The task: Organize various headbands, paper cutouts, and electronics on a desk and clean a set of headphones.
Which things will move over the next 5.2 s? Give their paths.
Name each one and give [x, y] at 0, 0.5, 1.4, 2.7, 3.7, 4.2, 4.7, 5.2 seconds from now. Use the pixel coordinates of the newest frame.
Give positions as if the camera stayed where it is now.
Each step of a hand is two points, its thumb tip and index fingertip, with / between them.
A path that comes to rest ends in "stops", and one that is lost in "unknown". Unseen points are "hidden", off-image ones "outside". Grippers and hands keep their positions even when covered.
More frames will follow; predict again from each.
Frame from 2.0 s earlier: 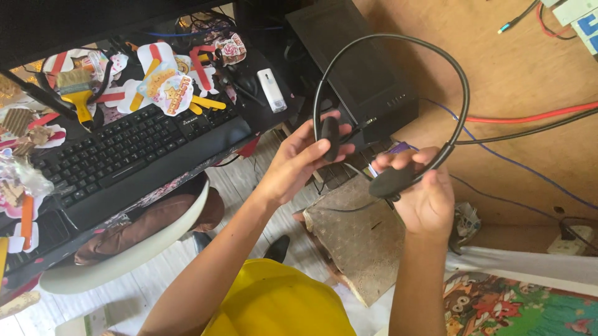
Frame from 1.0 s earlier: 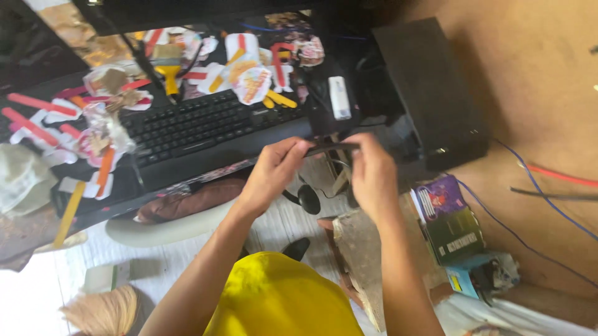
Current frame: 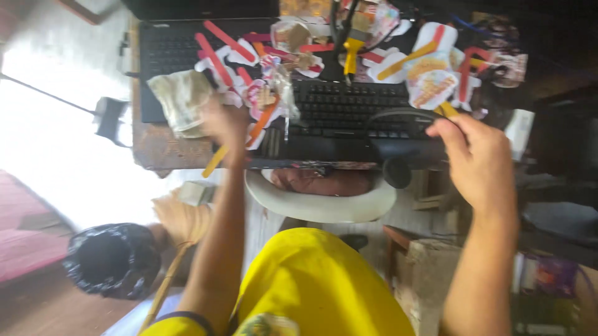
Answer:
black headset with microphone: [411, 145] [411, 159] [551, 208] [565, 168] [511, 173] [544, 189] [530, 198] [519, 171]
crumpled off-white cloth: [182, 101] [178, 76] [434, 167] [547, 225] [530, 232] outside outside [566, 216]
left hand: [244, 102]/[225, 102] [196, 106]/[182, 99] [431, 169]/[441, 160] [573, 182]/[559, 206] [507, 123]/[523, 153] [570, 183]/[593, 197] [554, 172]/[585, 193] [556, 161]/[595, 190]
right hand: [440, 124]/[433, 132] [453, 150]/[438, 155] outside [557, 238]/outside [555, 230]/[589, 233] outside outside [595, 232]/outside

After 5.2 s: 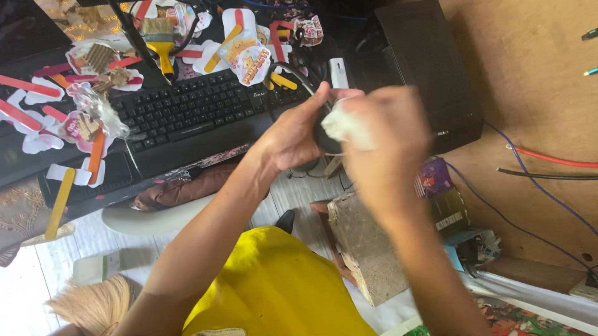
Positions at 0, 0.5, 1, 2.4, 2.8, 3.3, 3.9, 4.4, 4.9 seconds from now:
black headset with microphone: [304, 103] [305, 97] [307, 101] [178, 149] [113, 205] [180, 128] [273, 93] [273, 91] [280, 99]
crumpled off-white cloth: [346, 124] [327, 148] [338, 147] [252, 66] [97, 129] [98, 92] stops
white cleaning brush tool: [338, 75] [338, 75] [338, 75] [338, 75] [338, 75] [338, 75] [362, 65] [322, 50] [314, 55]
left hand: [320, 83]/[358, 95] [313, 73]/[337, 97] [302, 67]/[329, 90] [163, 132]/[189, 126] [122, 198]/[127, 184] [223, 117]/[230, 107] [298, 89]/[301, 82] [298, 78]/[294, 68] [299, 85]/[302, 76]
right hand: [351, 126]/[351, 103] [327, 139]/[328, 127] [334, 145]/[333, 128] [242, 43]/[242, 33] [89, 128]/[92, 101] [312, 82]/[308, 76] [355, 83]/[372, 72] [337, 59]/[327, 27] [321, 26]/[313, 19]

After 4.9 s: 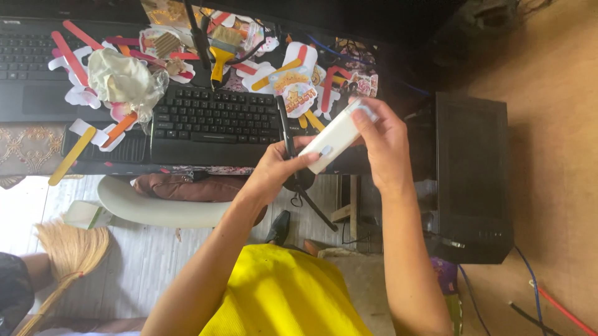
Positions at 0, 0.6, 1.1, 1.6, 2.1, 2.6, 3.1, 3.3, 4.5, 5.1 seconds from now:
black headset with microphone: [292, 159] [288, 148] [277, 146] [242, 138] [233, 137] [223, 130] [224, 129] [231, 130] [268, 126] [259, 121]
white cleaning brush tool: [338, 135] [310, 123] [300, 123] [361, 95] [323, 106] [311, 107] [295, 110] [313, 118] [441, 95] [301, 114]
left hand: [314, 155]/[321, 144] [307, 134]/[311, 130] [296, 131]/[301, 128] [230, 103]/[249, 115] [219, 99]/[250, 91] [212, 90]/[242, 93] [230, 89]/[252, 99] [225, 92]/[251, 91] [210, 84]/[232, 80] [239, 82]/[267, 106]
right hand: [353, 116]/[350, 104] [316, 130]/[306, 118] [306, 148]/[299, 115] [341, 110]/[344, 83] [311, 119]/[331, 94] [297, 125]/[310, 99] [277, 128]/[290, 101] [302, 136]/[311, 114] [430, 102]/[452, 78] [287, 133]/[309, 97]

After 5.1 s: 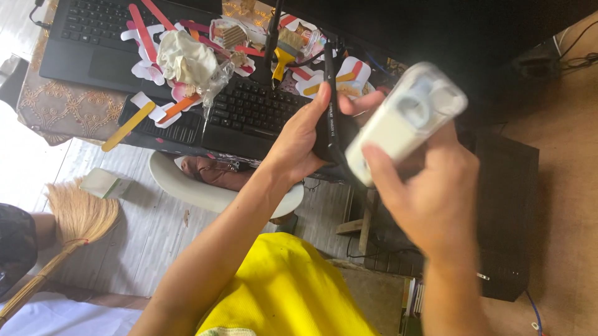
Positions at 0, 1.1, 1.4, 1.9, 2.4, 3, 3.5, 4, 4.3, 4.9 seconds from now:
black headset with microphone: [332, 121] [322, 126] [258, 128] [190, 150] [202, 143] [222, 130] [221, 147] [224, 146] [246, 132] [311, 136]
white cleaning brush tool: [406, 123] [482, 114] [369, 131] [232, 110] [264, 110] [314, 124] [304, 137] [335, 114] [347, 107] [368, 147]
left hand: [319, 82]/[344, 109] [295, 84]/[317, 95] [258, 133]/[248, 103] [228, 147]/[207, 112] [246, 141]/[237, 99] [272, 136]/[262, 91] [279, 157]/[265, 104] [287, 157]/[271, 99] [309, 161]/[311, 143] [337, 200]/[349, 176]
right hand: [373, 139]/[403, 107] [438, 134]/[458, 120] [340, 142]/[370, 111] [215, 138]/[218, 116] [246, 130]/[251, 108] [295, 136]/[314, 115] [280, 147]/[291, 128] [312, 133]/[327, 114] [324, 119]/[344, 99] [364, 157]/[352, 135]

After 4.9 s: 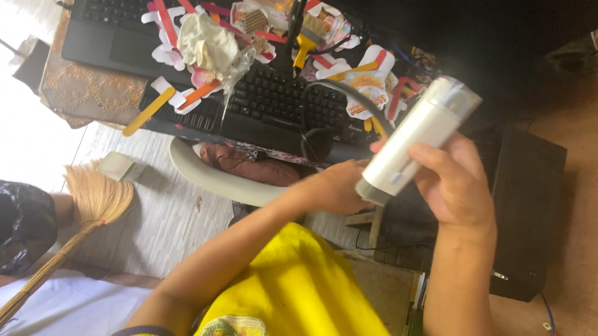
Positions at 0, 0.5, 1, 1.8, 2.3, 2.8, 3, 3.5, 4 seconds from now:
black headset with microphone: [346, 126] [355, 149] [366, 161] [367, 153] [352, 155] [357, 140] [355, 145] [356, 144] [360, 146]
white cleaning brush tool: [419, 140] [489, 145] [469, 112] [438, 137] [460, 128] [428, 140] [408, 137] [474, 132] [436, 142]
left hand: [369, 193]/[383, 170] [364, 128]/[387, 139] [374, 144]/[364, 175] [343, 153]/[354, 167] [347, 149]/[354, 145] [314, 132]/[331, 133] [321, 133]/[331, 140] [350, 142]/[346, 131] [347, 147]/[348, 135]
right hand: [416, 150]/[400, 127] [454, 176]/[457, 143] [448, 122]/[472, 92] [453, 127]/[433, 115] [428, 140]/[454, 127] [454, 129]/[441, 120] [425, 131]/[410, 120] [460, 139]/[458, 119] [403, 153]/[420, 137]

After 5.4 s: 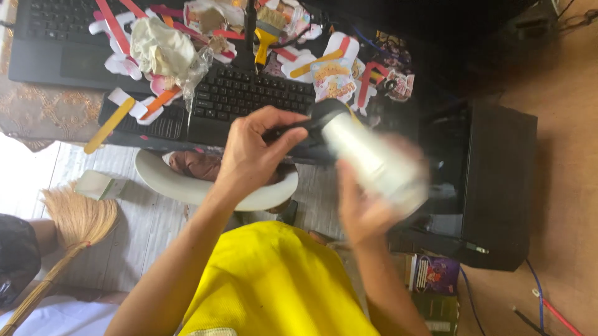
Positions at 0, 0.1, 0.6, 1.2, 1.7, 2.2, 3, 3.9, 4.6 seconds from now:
black headset with microphone: [313, 123] [315, 125] [325, 129] [312, 120] [301, 115] [309, 159] [307, 167] [322, 172] [303, 166]
white cleaning brush tool: [374, 163] [366, 168] [456, 127] [418, 115] [392, 111] [334, 109] [406, 76] [400, 152] [386, 136]
left hand: [303, 136]/[302, 121] [305, 136]/[302, 122] [308, 141]/[307, 125] [292, 112]/[297, 111] [297, 103]/[291, 80] [275, 93]/[284, 120] [296, 114]/[310, 133] [312, 118]/[317, 139] [332, 132]/[362, 111]
right hand: [354, 159]/[388, 153] [338, 166]/[387, 149] [424, 128]/[476, 122] [407, 114]/[433, 97] [377, 119]/[397, 96] [336, 114]/[356, 85] [366, 98]/[400, 73] [421, 148]/[403, 134] [409, 123]/[372, 106]

